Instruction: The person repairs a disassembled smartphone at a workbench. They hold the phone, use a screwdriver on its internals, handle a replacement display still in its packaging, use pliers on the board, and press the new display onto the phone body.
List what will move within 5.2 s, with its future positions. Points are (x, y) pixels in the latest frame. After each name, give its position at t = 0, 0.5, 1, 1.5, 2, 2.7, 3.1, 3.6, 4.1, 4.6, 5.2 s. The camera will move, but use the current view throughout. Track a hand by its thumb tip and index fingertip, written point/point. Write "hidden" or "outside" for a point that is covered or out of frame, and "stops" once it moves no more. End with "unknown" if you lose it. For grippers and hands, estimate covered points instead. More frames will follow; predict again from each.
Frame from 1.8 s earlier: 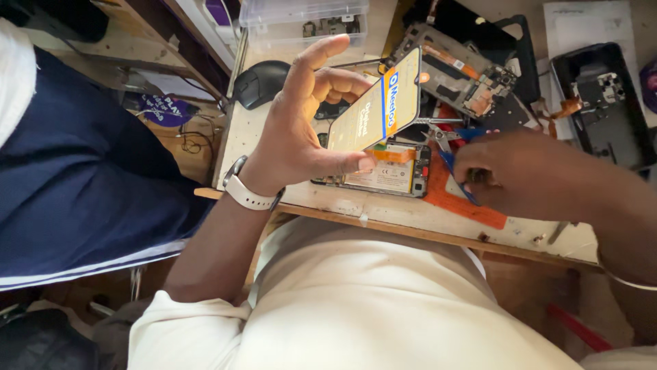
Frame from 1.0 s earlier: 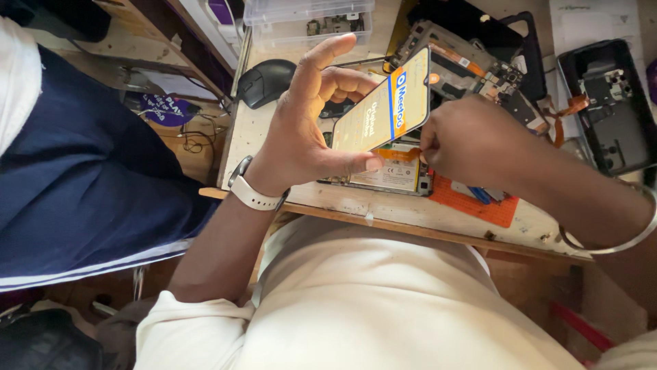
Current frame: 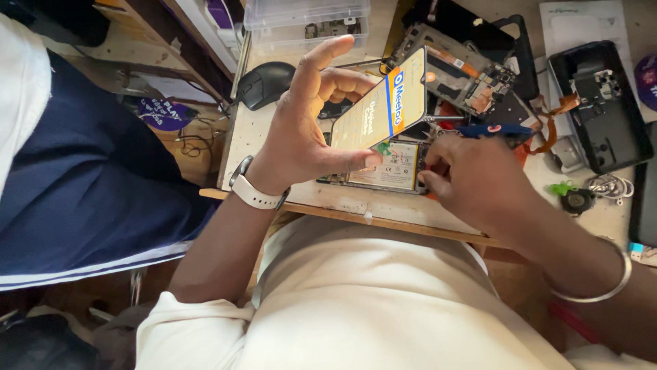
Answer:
replacement display with Meetoo label: (382, 107) (389, 110) (390, 109) (391, 110) (393, 111) (389, 114) (380, 114) (382, 118) (390, 127) (393, 137) (397, 141)
silver precision screwdriver: (443, 118) (443, 118) (443, 118) (443, 118) (443, 118) (443, 118) (435, 115) (509, 144) (468, 228) (446, 219) (505, 227)
left hand: (379, 163)/(343, 46) (384, 165)/(352, 49) (386, 164)/(354, 47) (388, 166)/(354, 47) (388, 167)/(356, 48) (387, 169)/(352, 52) (376, 170)/(344, 53) (376, 179)/(341, 58) (385, 178)/(363, 71) (387, 182)/(371, 68) (389, 185)/(372, 70)
right hand: (423, 177)/(431, 165) (426, 167)/(435, 162) (427, 168)/(436, 172) (425, 171)/(433, 173) (428, 169)/(435, 173) (503, 147)/(505, 128) (445, 123)/(443, 120) (504, 171)/(519, 160) (438, 233)/(448, 222) (429, 242)/(423, 211) (463, 222)/(471, 204)

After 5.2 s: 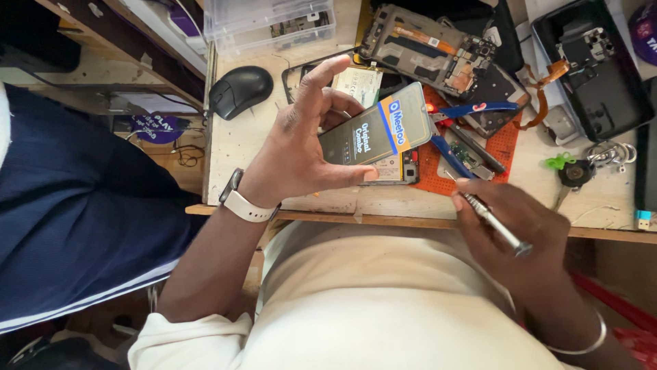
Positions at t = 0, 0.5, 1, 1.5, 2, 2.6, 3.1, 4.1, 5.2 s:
replacement display with Meetoo label: (378, 131) (377, 130) (379, 131) (380, 129) (382, 130) (381, 130) (380, 129) (381, 131) (356, 100)
silver precision screwdriver: (490, 216) (513, 188) (466, 210) (433, 221) (429, 221) (426, 210) (427, 211) (416, 194) (468, 97)
left hand: (376, 177)/(342, 59) (377, 177)/(339, 62) (378, 178)/(347, 58) (380, 173)/(345, 57) (378, 172)/(345, 56) (379, 170)/(343, 54) (379, 169)/(343, 53) (378, 172)/(343, 57) (356, 146)/(310, 49)
right hand: (458, 205)/(464, 186) (469, 193)/(471, 182) (440, 203)/(447, 183) (423, 207)/(418, 181) (418, 207)/(416, 179) (421, 213)/(410, 182) (419, 201)/(417, 172) (408, 207)/(408, 173) (454, 114)/(478, 76)

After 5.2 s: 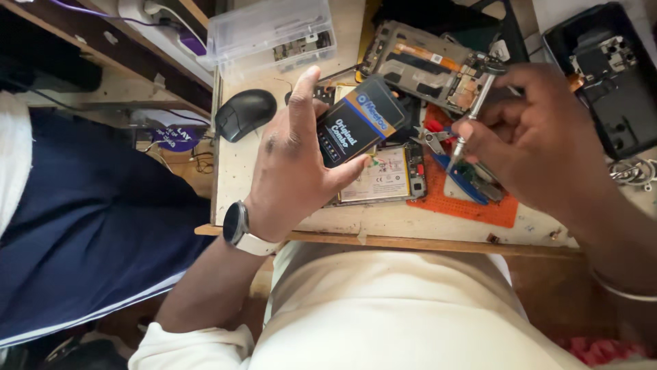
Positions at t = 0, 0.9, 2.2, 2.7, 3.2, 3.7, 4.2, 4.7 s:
replacement display with Meetoo label: (355, 123) (318, 132) stops
silver precision screwdriver: (472, 118) (479, 122) (453, 142) (443, 145) (449, 143) (493, 164) (456, 218) (438, 209)
open phone body with white battery: (372, 176) (372, 176) (386, 173) (386, 171) (394, 177) (374, 183) stops
left hand: (362, 162)/(312, 70) (386, 185)/(366, 113) (404, 203)/(384, 140) (405, 204)/(386, 138) (397, 159)/(400, 141) (397, 155)/(419, 154) (403, 159)/(421, 152) (403, 160)/(420, 148)
right hand: (463, 128)/(489, 88) (470, 129)/(509, 93) (478, 152)/(468, 139) (463, 152)/(457, 136) (469, 157)/(461, 138) (493, 182)/(502, 162) (450, 230)/(459, 215) (435, 225)/(445, 228)

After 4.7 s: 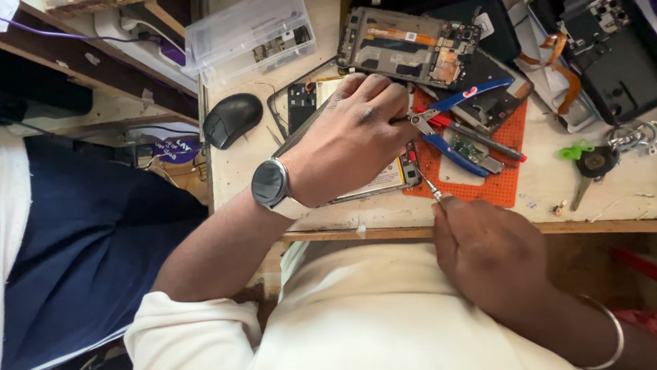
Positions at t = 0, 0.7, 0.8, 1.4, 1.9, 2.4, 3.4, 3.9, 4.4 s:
silver precision screwdriver: (436, 194) (428, 187) (428, 186) (424, 185) (423, 181) (419, 190) (490, 119) (534, 114) (486, 109)
small green circuit board: (473, 153) (473, 153) (473, 153) (473, 153) (473, 153) (473, 153) (468, 146) (483, 142) (445, 147)
left hand: (396, 148)/(412, 134) (392, 164)/(413, 133) (391, 165)/(411, 133) (393, 168)/(409, 131) (394, 152)/(407, 136) (403, 152)/(406, 145) (335, 83)/(342, 81) (361, 84)/(357, 70) (440, 144)/(444, 121)
right hand: (435, 211)/(445, 213) (434, 217)/(434, 195) (434, 217)/(433, 193) (429, 212)/(428, 189) (427, 210)/(431, 186) (423, 216)/(430, 190) (484, 167)/(483, 152) (499, 156)/(507, 147) (462, 158)/(470, 146)

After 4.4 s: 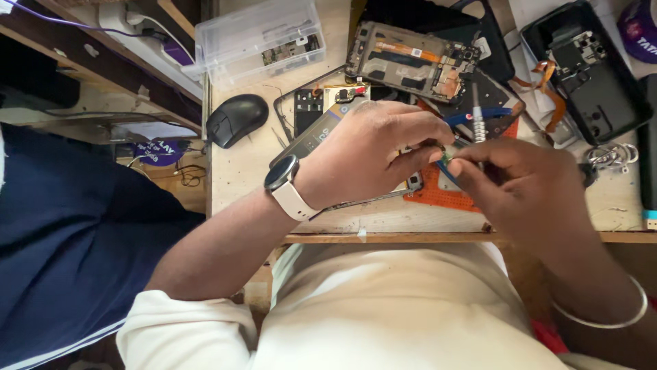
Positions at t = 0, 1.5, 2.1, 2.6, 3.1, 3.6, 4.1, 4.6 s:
silver precision screwdriver: (478, 125) (443, 140) (466, 132) (441, 140) (425, 137) (430, 134) (432, 138) (425, 133)
small green circuit board: (448, 156) (406, 155) (415, 146) (412, 153) (410, 150) stops
left hand: (440, 154)/(444, 133) (389, 147)/(396, 136) (403, 148)/(405, 135) (399, 157)/(396, 143) (398, 158)/(400, 136) (396, 157)/(391, 140) (397, 159)/(397, 141) (398, 154)/(404, 142)
right hand: (456, 170)/(462, 159) (413, 175)/(423, 167) (431, 168)/(437, 166) (421, 176)/(424, 168) (409, 175)/(415, 165) (413, 175)/(415, 165) (410, 176)/(421, 177) (408, 170)/(412, 160)

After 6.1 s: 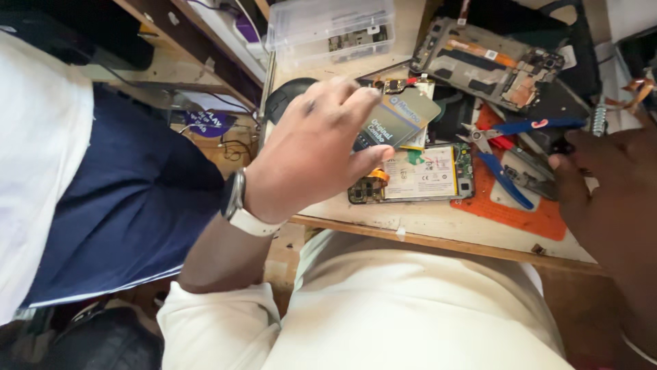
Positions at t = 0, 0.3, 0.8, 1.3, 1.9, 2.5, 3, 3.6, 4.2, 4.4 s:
replacement display with Meetoo label: (385, 128) (385, 128) (390, 122) (341, 141) (409, 132) (461, 131) (455, 129) (454, 127) stops
left hand: (387, 156)/(375, 98) (391, 165)/(360, 102) (386, 156)/(341, 83) (359, 184)/(280, 110) (396, 179)/(330, 97) (420, 181)/(383, 90) (420, 176)/(379, 88) (418, 173)/(376, 85) (420, 171)/(376, 85) (418, 164)/(372, 76)
right hand: (555, 154)/(577, 142) (520, 165)/(551, 131) (469, 186)/(470, 148) (375, 195)/(357, 171) (434, 149)/(428, 133) (452, 166)/(441, 136) (461, 163)/(437, 147) (433, 144)/(426, 125) (439, 172)/(434, 137) (430, 175)/(428, 136)

